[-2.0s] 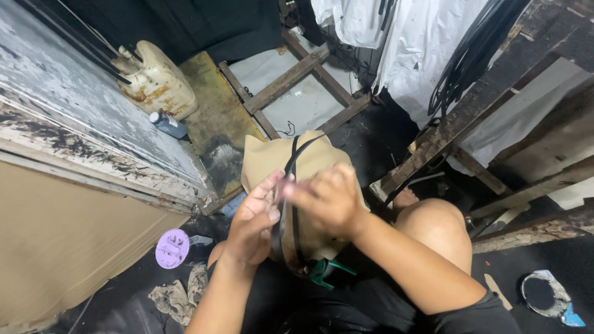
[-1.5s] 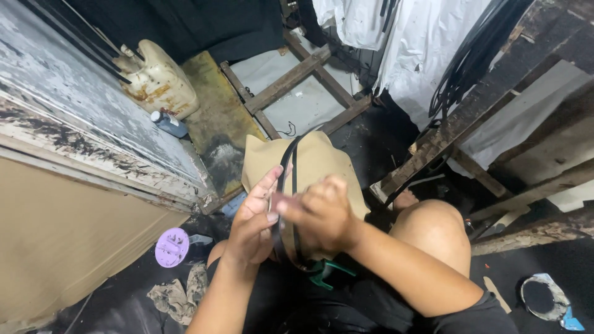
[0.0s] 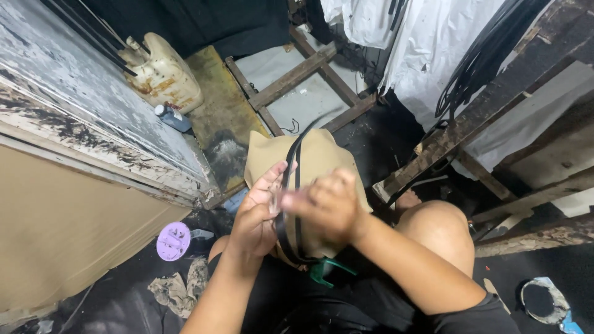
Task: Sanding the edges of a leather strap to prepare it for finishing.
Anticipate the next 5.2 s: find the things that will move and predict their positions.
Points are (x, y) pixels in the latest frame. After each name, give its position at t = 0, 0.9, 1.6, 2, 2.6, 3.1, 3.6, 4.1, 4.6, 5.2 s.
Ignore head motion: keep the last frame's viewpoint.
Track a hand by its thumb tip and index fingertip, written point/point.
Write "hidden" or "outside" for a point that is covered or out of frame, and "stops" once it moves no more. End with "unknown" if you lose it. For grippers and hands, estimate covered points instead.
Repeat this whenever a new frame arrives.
black leather strap: (280, 223) (280, 220) (280, 225) (293, 224) (288, 227) (284, 230) (280, 229) (280, 234) (281, 236) (291, 228)
reddish-brown sandpaper piece: (283, 199) (285, 199) (298, 171) (303, 169) (294, 188) (298, 178) (288, 198) (287, 191) (297, 166) (292, 177)
left hand: (278, 210)/(284, 164) (285, 209)/(287, 167) (282, 221)/(286, 177) (286, 217)/(291, 181) (288, 214)/(291, 169) (282, 226)/(289, 181) (283, 210)/(286, 171) (283, 216)/(287, 171) (283, 221)/(288, 177) (285, 199)/(288, 174)
right hand: (298, 201)/(281, 202) (302, 203)/(283, 202) (311, 191)/(296, 176) (312, 184)/(301, 172) (309, 202)/(290, 193) (310, 189)/(295, 178) (302, 200)/(285, 199) (305, 200)/(283, 194) (310, 185)/(296, 170) (310, 190)/(292, 178)

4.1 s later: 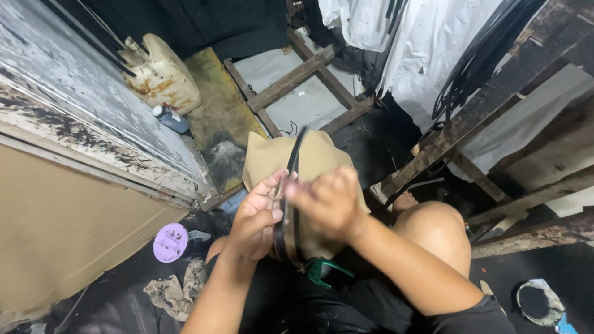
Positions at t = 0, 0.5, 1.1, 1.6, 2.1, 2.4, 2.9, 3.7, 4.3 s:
black leather strap: (279, 232) (280, 234) (290, 227) (277, 233) (280, 236) (278, 239) (279, 243) (286, 239) (282, 243)
reddish-brown sandpaper piece: (287, 189) (297, 165) (291, 176) (285, 189) (291, 183) (295, 177) (302, 166) (318, 153) (308, 154)
left hand: (283, 214)/(286, 170) (283, 219)/(288, 176) (285, 197)/(287, 173) (279, 214)/(286, 171) (280, 216)/(285, 171) (280, 221)/(287, 179) (279, 230)/(286, 186) (287, 214)/(292, 184) (290, 228)/(297, 184)
right hand: (305, 198)/(283, 192) (309, 184)/(296, 168) (309, 189)/(291, 177) (305, 198)/(286, 190) (306, 192)/(291, 184) (306, 191)/(294, 179) (314, 182)/(301, 165) (330, 168)/(319, 154) (326, 168)/(312, 155)

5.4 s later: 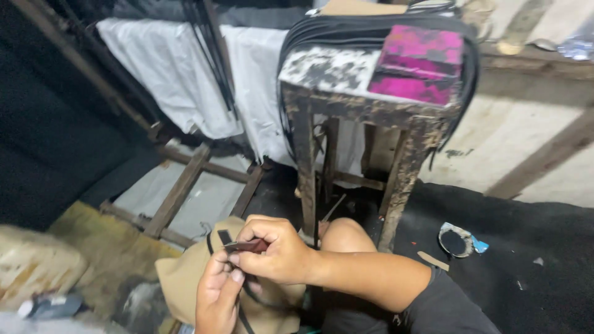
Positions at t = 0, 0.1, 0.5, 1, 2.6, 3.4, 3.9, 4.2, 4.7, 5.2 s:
black leather strap: (247, 289) (248, 258) (342, 128) (429, 12) hidden hidden hidden hidden hidden hidden
black leather strap: (210, 244) (210, 244) (210, 244) hidden (204, 301) (224, 309) (156, 273) (127, 260) (107, 270) (110, 246)
reddish-brown sandpaper piece: (249, 246) (263, 224) (566, 7) outside hidden hidden hidden hidden hidden hidden
left hand: (240, 269)/(247, 251) (246, 265)/(250, 251) (222, 202)/(230, 187) (224, 21)/(222, 14) (210, 300)/(199, 300) (199, 288)/(202, 283) (51, 235)/(65, 223) outside/(18, 206) outside outside
right hand: (233, 255)/(244, 253) (247, 231)/(259, 230) (504, 28)/(516, 43) outside (465, 182)/(467, 192) (262, 326)/outside (267, 302)/(276, 311) (271, 301)/(280, 308) (274, 293)/(279, 299) (253, 233)/(256, 234)

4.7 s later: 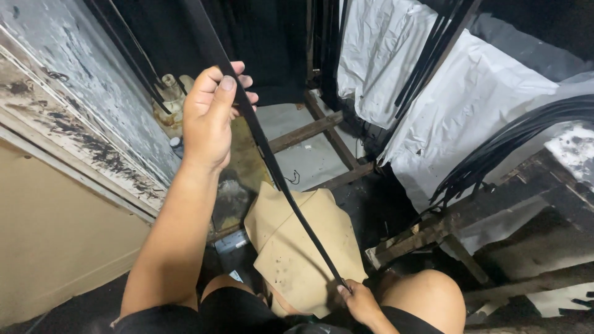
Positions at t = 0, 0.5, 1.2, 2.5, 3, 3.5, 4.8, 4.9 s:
black leather strap: (283, 187) (301, 174) (318, 199) (327, 202) (329, 211) (323, 235) (313, 241) (320, 220)
reddish-brown sandpaper piece: hidden hidden (334, 237) (317, 230) (324, 234) (331, 221) (324, 218) (310, 241)
left hand: (230, 80)/(239, 68) (211, 121)/(242, 111) (313, 207)/(309, 180) (312, 235)/(316, 204) (315, 246)/(323, 214) (314, 257)/(324, 218) (309, 264)/(315, 220) (307, 262)/(312, 222)
right hand: (339, 286)/(339, 294) (363, 231)/(362, 232) (316, 236)/(322, 245) (334, 243)/(321, 232) (340, 251)/(323, 236) (348, 235)/(330, 220) (341, 233)/(325, 217) (333, 255)/(313, 240)

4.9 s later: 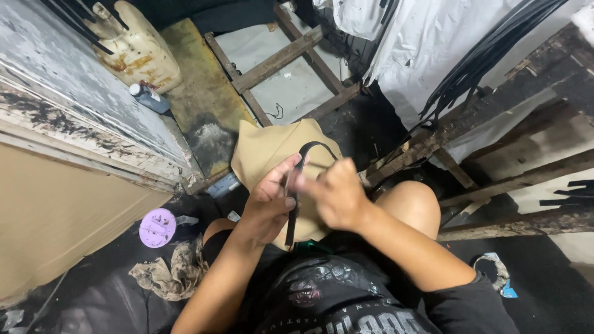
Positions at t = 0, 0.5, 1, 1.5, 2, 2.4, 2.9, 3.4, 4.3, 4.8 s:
black leather strap: (303, 156) (297, 158) (295, 174) (294, 175) (296, 181) (294, 169) (292, 183) (295, 184) (289, 187) (288, 191)
reddish-brown sandpaper piece: (294, 180) (290, 182) (301, 156) (302, 153) (298, 155) (288, 187) (297, 166) (303, 158) (294, 172) (298, 159)
left hand: (294, 202)/(295, 158) (293, 179)/(292, 151) (292, 196)/(296, 150) (287, 203)/(291, 159) (288, 186)/(293, 164) (288, 195)/(292, 155) (287, 204)/(292, 158) (290, 211)/(293, 165) (284, 200)/(290, 156) (285, 203)/(290, 161)
right hand: (321, 191)/(297, 179) (318, 193)/(293, 183) (324, 174)/(301, 156) (323, 165)/(302, 151) (317, 167)/(298, 155) (313, 200)/(292, 189) (321, 184)/(296, 166) (324, 171)/(304, 156) (320, 186)/(294, 173) (319, 173)/(299, 159)

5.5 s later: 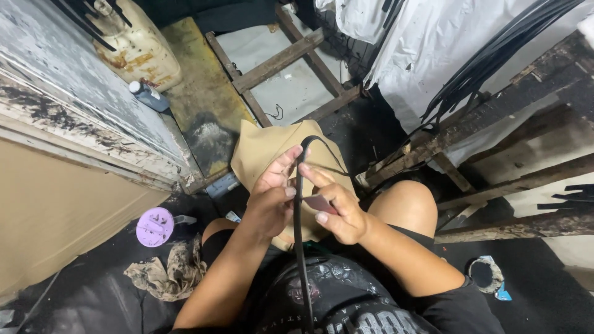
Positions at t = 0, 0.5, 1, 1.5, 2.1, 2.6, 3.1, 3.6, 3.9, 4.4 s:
black leather strap: (299, 186) (299, 176) (298, 175) (306, 176) (288, 164) (282, 152) (291, 155) (309, 182) (305, 184) (299, 187)
reddish-brown sandpaper piece: (318, 203) (320, 242) (326, 274) (327, 210) (332, 266) (345, 285) (384, 181) (323, 157) (317, 159) (306, 173)
left hand: (294, 193)/(300, 151) (292, 185)/(297, 143) (291, 169)/(292, 131) (298, 182)/(300, 138) (280, 152)/(274, 115) (269, 130)/(263, 107) (290, 160)/(288, 118) (304, 199)/(309, 152) (300, 199)/(307, 155) (298, 205)/(303, 156)
right hand: (318, 214)/(315, 205) (320, 251)/(317, 240) (328, 277)/(327, 271) (326, 226)/(315, 214) (331, 271)/(325, 264) (353, 288)/(350, 284) (378, 193)/(379, 179) (346, 169)/(325, 158) (339, 170)/(317, 158) (331, 182)/(308, 168)

